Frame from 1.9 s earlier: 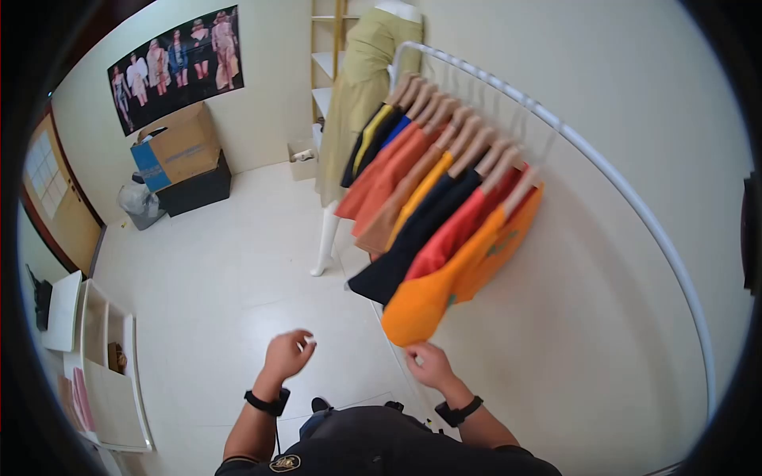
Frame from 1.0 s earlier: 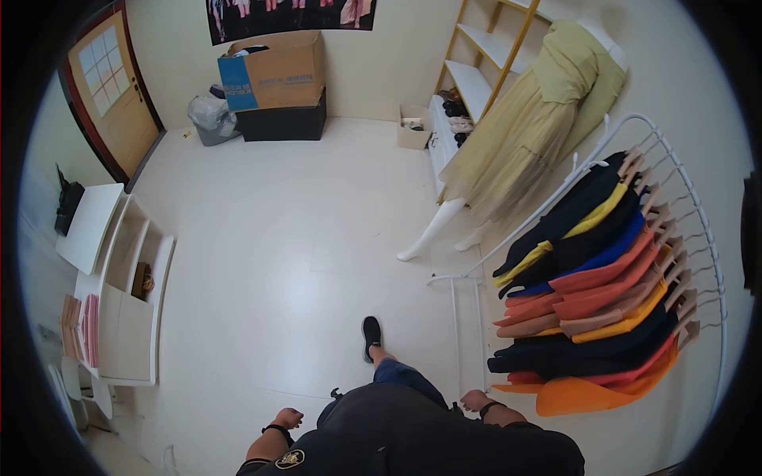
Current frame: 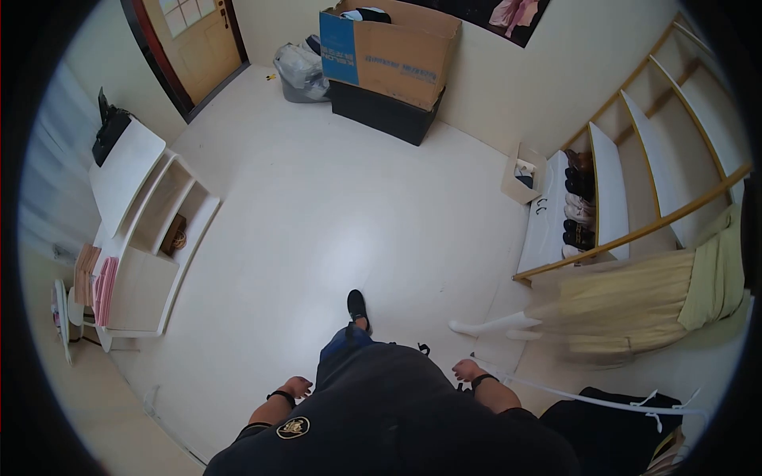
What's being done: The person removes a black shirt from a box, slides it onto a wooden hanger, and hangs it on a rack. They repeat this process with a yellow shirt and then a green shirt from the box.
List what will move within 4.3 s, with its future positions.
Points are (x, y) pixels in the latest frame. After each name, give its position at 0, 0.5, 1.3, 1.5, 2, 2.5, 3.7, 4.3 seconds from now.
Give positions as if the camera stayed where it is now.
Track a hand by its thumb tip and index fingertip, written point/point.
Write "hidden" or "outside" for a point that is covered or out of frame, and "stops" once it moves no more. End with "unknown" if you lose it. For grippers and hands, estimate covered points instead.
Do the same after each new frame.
black shirt with Mighty Strong print: (373, 14) (373, 14) (373, 14) (373, 14) (373, 14) (373, 14) outside (340, 19)
left hand: (311, 383)/(311, 386) (307, 226)/(308, 230) (344, 153)/(344, 157) (341, 150)/(340, 156) (336, 94)/(336, 97) (375, 18)/(374, 18) outside (357, 13)/(354, 13)
right hand: (451, 370)/(452, 371) (458, 259)/(457, 261) (461, 138)/(460, 140) (444, 120)/(445, 123) (418, 25)/(417, 25) (409, 18)/(409, 18) outside (337, 4)/(330, 6)

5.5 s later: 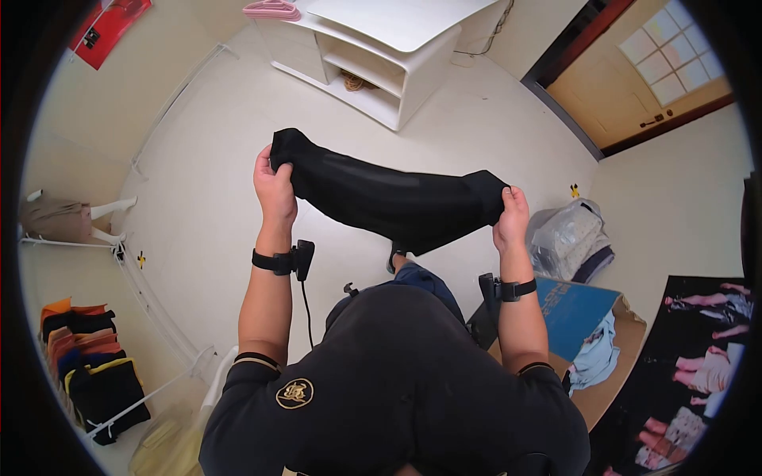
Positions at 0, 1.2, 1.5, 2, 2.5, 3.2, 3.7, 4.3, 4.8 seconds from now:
black shirt with Mighty Strong print: (391, 202) (321, 89) (319, 62) (297, 33) (278, 34) (200, 43) (188, 22) (198, 22) (204, 26)
left hand: (291, 164)/(282, 141) (260, 137)/(260, 132) (268, 121)/(268, 116) (268, 54)/(270, 57) (216, 70)/(215, 68) (169, 29)/(170, 28) (164, 24)/(164, 26) (166, 23)/(167, 26) (169, 27)/(169, 31)
right hand: (506, 187)/(502, 187) (316, 22)/(308, 18) outside outside outside (259, 16)/(256, 17) (269, 1)/(270, 1) outside outside

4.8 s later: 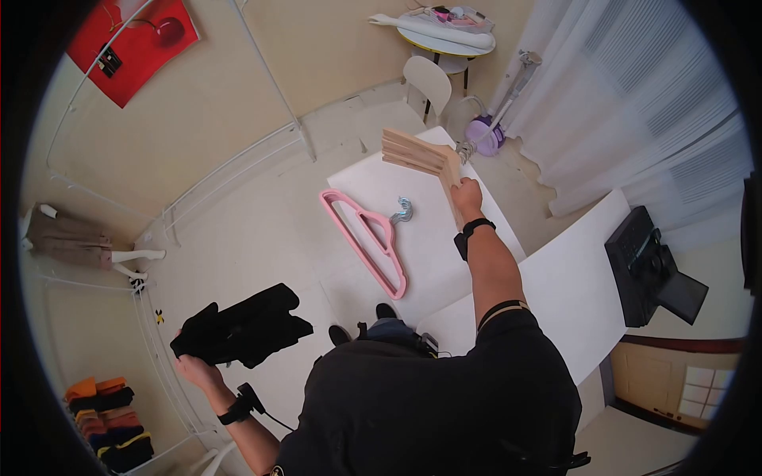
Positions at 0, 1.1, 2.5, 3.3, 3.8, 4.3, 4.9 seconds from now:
black shirt with Mighty Strong print: (242, 330) (226, 325) (204, 340) (228, 337) (216, 309) (223, 339) (206, 352)
wooden hanger: (452, 164) (358, 211) (251, 310) (251, 293) (219, 274) (189, 305) (180, 313)
left hand: (177, 342)/(178, 328) (182, 327)/(181, 332) (146, 333)/(145, 329) (188, 336)/(172, 319) (240, 342)/(236, 332) (213, 355)/(210, 349) (188, 351)/(179, 350)
right hand: (454, 186)/(461, 182) (365, 207)/(351, 201) (255, 323)/(246, 309) (249, 306)/(245, 295) (223, 272)/(211, 254) (192, 300)/(178, 281) (188, 318)/(176, 289)

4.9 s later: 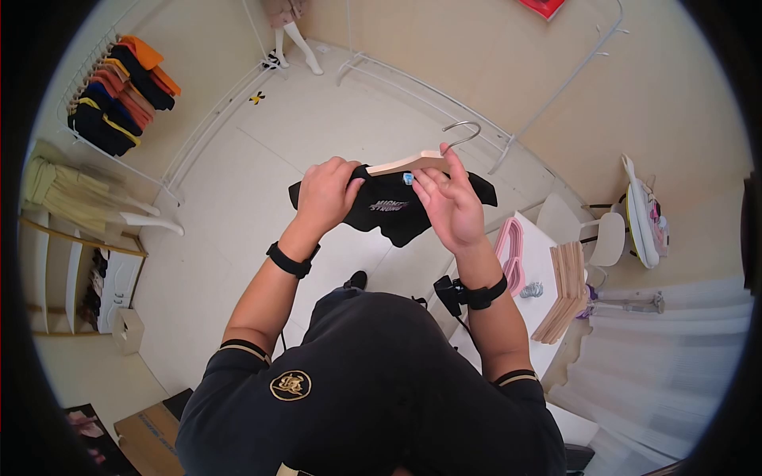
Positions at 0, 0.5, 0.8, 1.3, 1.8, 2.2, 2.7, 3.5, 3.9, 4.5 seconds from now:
black shirt with Mighty Strong print: (388, 208) (390, 196) (392, 202) (416, 202) (414, 204) (388, 194) (327, 168) (306, 105) (318, 75) (294, 60)
wooden hanger: (419, 161) (408, 136) (403, 129) (418, 137) (411, 144) (390, 132) (336, 115) (301, 71) (310, 49) (281, 42)
left hand: (360, 180)/(355, 168) (338, 164)/(323, 157) (338, 161)/(322, 155) (319, 170)/(309, 161) (321, 171)/(321, 153) (328, 166)/(328, 152) (279, 146)/(276, 136) (265, 107)/(260, 101) (277, 79)/(271, 75) (269, 71)/(267, 74)
right hand: (441, 182)/(442, 146) (478, 172)/(484, 152) (463, 175)/(470, 162) (485, 173)/(494, 165) unknown

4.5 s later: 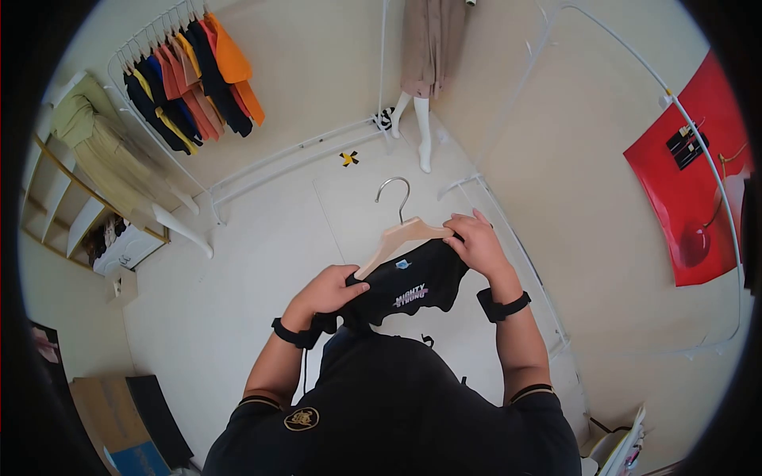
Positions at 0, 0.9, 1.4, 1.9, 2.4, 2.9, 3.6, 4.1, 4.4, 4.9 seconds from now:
black shirt with Mighty Strong print: (407, 290) (371, 123) (378, 98) (342, 87) (286, 60) (262, 35) (242, 16) (239, 19) (234, 23) (233, 34)
wooden hanger: (402, 234) (374, 102) (373, 80) (329, 63) (279, 43) (250, 25) outside stops
left hand: (366, 289)/(362, 282) (360, 158)/(349, 164) (355, 126)/(344, 131) (322, 99)/(311, 106) (282, 72)/(275, 80) (258, 39)/(254, 46) (226, 10)/(221, 11) (232, 18)/(219, 19) (241, 41)/(224, 44) (274, 158)/(265, 168)
right hand: (449, 241)/(448, 226) (378, 95)/(370, 90) (367, 73)/(356, 66) (357, 69)/(349, 62) (291, 55)/(287, 44) (268, 31)/(260, 26) (227, 7)/(222, 4) (226, 12)/(221, 6) (239, 27)/(234, 21) (289, 112)/(286, 115)

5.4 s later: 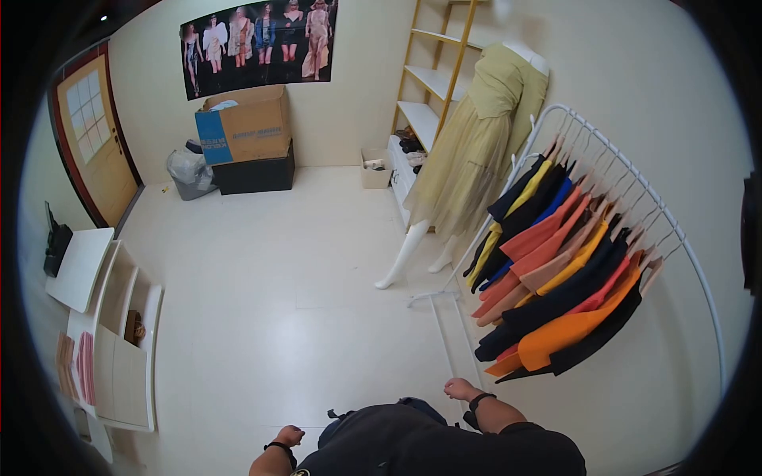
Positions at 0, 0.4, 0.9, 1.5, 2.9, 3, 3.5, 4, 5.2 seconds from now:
black shirt with pink lettering: hidden hidden hidden hidden (241, 115) (241, 115) (241, 115) (241, 114) (204, 95)
left hand: (306, 432)/(304, 435) (306, 423)/(304, 426) (269, 341)/(268, 344) (267, 321)/(268, 328) (242, 196)/(242, 202) (241, 200)/(241, 206) (220, 145)/(219, 149) (229, 96)/(229, 96) (200, 75)/(199, 74)
right hand: (445, 392)/(445, 390) (434, 380)/(436, 382) (393, 300)/(394, 303) (381, 281)/(383, 284) (307, 158)/(308, 160) (301, 158)/(302, 161) (252, 115)/(251, 116) (244, 101)/(244, 101) (219, 74)/(220, 73)

